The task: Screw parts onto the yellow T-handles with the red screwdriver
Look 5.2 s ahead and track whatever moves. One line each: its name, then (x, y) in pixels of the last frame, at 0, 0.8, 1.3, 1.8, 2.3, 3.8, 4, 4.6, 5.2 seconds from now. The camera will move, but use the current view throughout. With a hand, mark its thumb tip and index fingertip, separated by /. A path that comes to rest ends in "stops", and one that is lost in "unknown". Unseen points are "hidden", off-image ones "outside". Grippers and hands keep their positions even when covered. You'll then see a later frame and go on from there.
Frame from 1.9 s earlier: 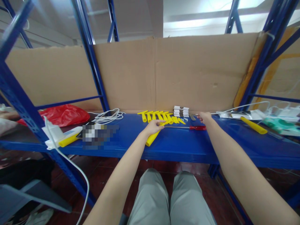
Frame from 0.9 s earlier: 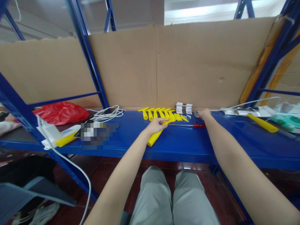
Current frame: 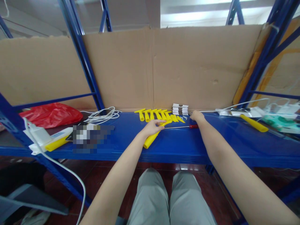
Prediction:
grey metal blade: (191, 114) (194, 118) (194, 118) (194, 118) hidden (197, 121) stops
right hand: (191, 117)/(192, 115) (192, 120)/(198, 118) (191, 120)/(199, 118) (191, 118)/(199, 119) (184, 113)/(183, 112) (174, 121)/(167, 120) (173, 121)/(167, 121) (174, 120)/(171, 121) (170, 120)/(168, 121)

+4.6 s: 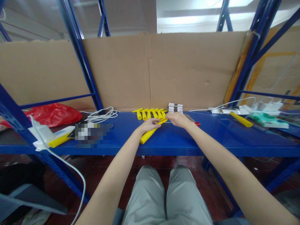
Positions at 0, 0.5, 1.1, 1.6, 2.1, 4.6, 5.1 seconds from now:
small yellow clamp plate: (163, 121) (162, 121) (161, 121) (185, 112) (177, 117) stops
right hand: (169, 118)/(166, 119) (165, 118)/(164, 119) (162, 120)/(160, 121) (184, 110)/(183, 108) (178, 116)/(175, 116) (181, 115)/(180, 118) (179, 117)/(179, 118)

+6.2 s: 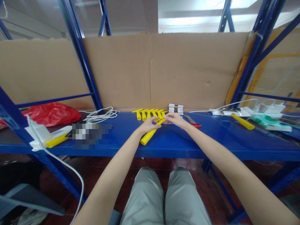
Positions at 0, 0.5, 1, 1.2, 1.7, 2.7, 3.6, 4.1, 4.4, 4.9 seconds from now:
yellow T-handle: (150, 134) (161, 120) (154, 113) (155, 112) (158, 114) (158, 114) (158, 114) hidden hidden hidden
yellow T-handle: (242, 122) (242, 122) (242, 122) (242, 122) (242, 122) (235, 123) (168, 109) (161, 116) (163, 115) (163, 118)
black and white card sleeve: (231, 112) (231, 112) (231, 112) (231, 112) (231, 112) (232, 113) (163, 101) (152, 107) (155, 107) (159, 112)
left hand: (161, 126)/(160, 118) (161, 126)/(159, 114) (152, 115)/(151, 109) (155, 113)/(153, 109) (154, 106)/(149, 100) (138, 114)/(133, 108) (141, 108)/(138, 106) (149, 112)/(146, 109) (154, 113)/(154, 111) (157, 116)/(160, 116)
right hand: (162, 116)/(164, 119) (172, 109)/(172, 110) (174, 114)/(174, 113) (173, 115)/(174, 114) (176, 114)/(175, 112) (229, 122)/(234, 120) (169, 114)/(168, 107) (164, 120)/(161, 113) (164, 119)/(162, 110) (162, 120)/(161, 112)

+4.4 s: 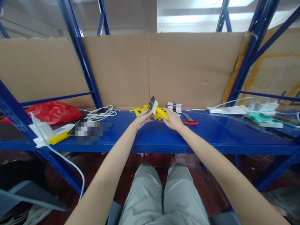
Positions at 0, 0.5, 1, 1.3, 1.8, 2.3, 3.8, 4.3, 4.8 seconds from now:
yellow T-handle: (162, 113) (162, 116) (159, 116) (158, 116) (158, 119) (158, 115) (147, 107) (146, 106) (142, 107)
black and white card sleeve: (153, 105) (158, 110) (156, 111) (154, 109) (156, 112) (157, 109) (158, 115) (154, 118) (154, 118)
left hand: (153, 111)/(153, 109) (156, 114)/(158, 114) (153, 112)/(156, 113) (151, 110)/(154, 110) (152, 108)/(155, 110) (149, 106)/(153, 109) (146, 104)/(152, 107) (149, 107)/(150, 108) unknown
right hand: (162, 117)/(161, 108) (160, 118)/(159, 110) (159, 118)/(158, 111) (163, 114)/(159, 109) (164, 114)/(163, 114) (163, 110)/(166, 113) (163, 111)/(164, 114) (158, 118)/(158, 118) (159, 117)/(159, 117)

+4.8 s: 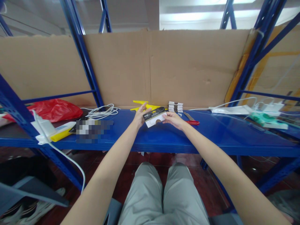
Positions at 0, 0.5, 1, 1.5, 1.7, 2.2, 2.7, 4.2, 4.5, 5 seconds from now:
yellow T-handle: (143, 106) (139, 108) (142, 114) (142, 117) (142, 118) (143, 119) (143, 119) (145, 120) stops
black and white card sleeve: (155, 117) (157, 115) (162, 112) (163, 111) (167, 111) (179, 107) (176, 113) (177, 102) (176, 98) (175, 101)
right hand: (160, 116)/(160, 116) (162, 113)/(162, 114) (167, 110)/(168, 111) (168, 109)/(169, 111) (170, 110)/(172, 109) (181, 108)/(191, 99) (184, 111)/(186, 107) (183, 99)/(185, 101) (183, 97)/(184, 98) (179, 101)/(181, 98)

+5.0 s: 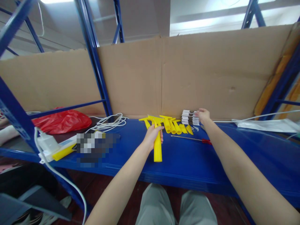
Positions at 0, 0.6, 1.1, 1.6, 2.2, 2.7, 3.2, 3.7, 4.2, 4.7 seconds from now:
red screwdriver: (205, 141) (205, 141) (205, 141) (206, 142) (209, 135) (207, 136) stops
left hand: (164, 127)/(160, 128) (162, 128)/(161, 127) (164, 133)/(164, 132) (164, 133)/(166, 133) (163, 131)/(165, 131) (168, 137)/(169, 139) (167, 136)/(167, 139) (167, 137)/(167, 141) stops
right hand: (195, 111)/(197, 108) (208, 121)/(213, 108) (206, 136)/(206, 129) (206, 142)/(203, 141) (210, 135)/(207, 134) (207, 135)/(205, 135) stops

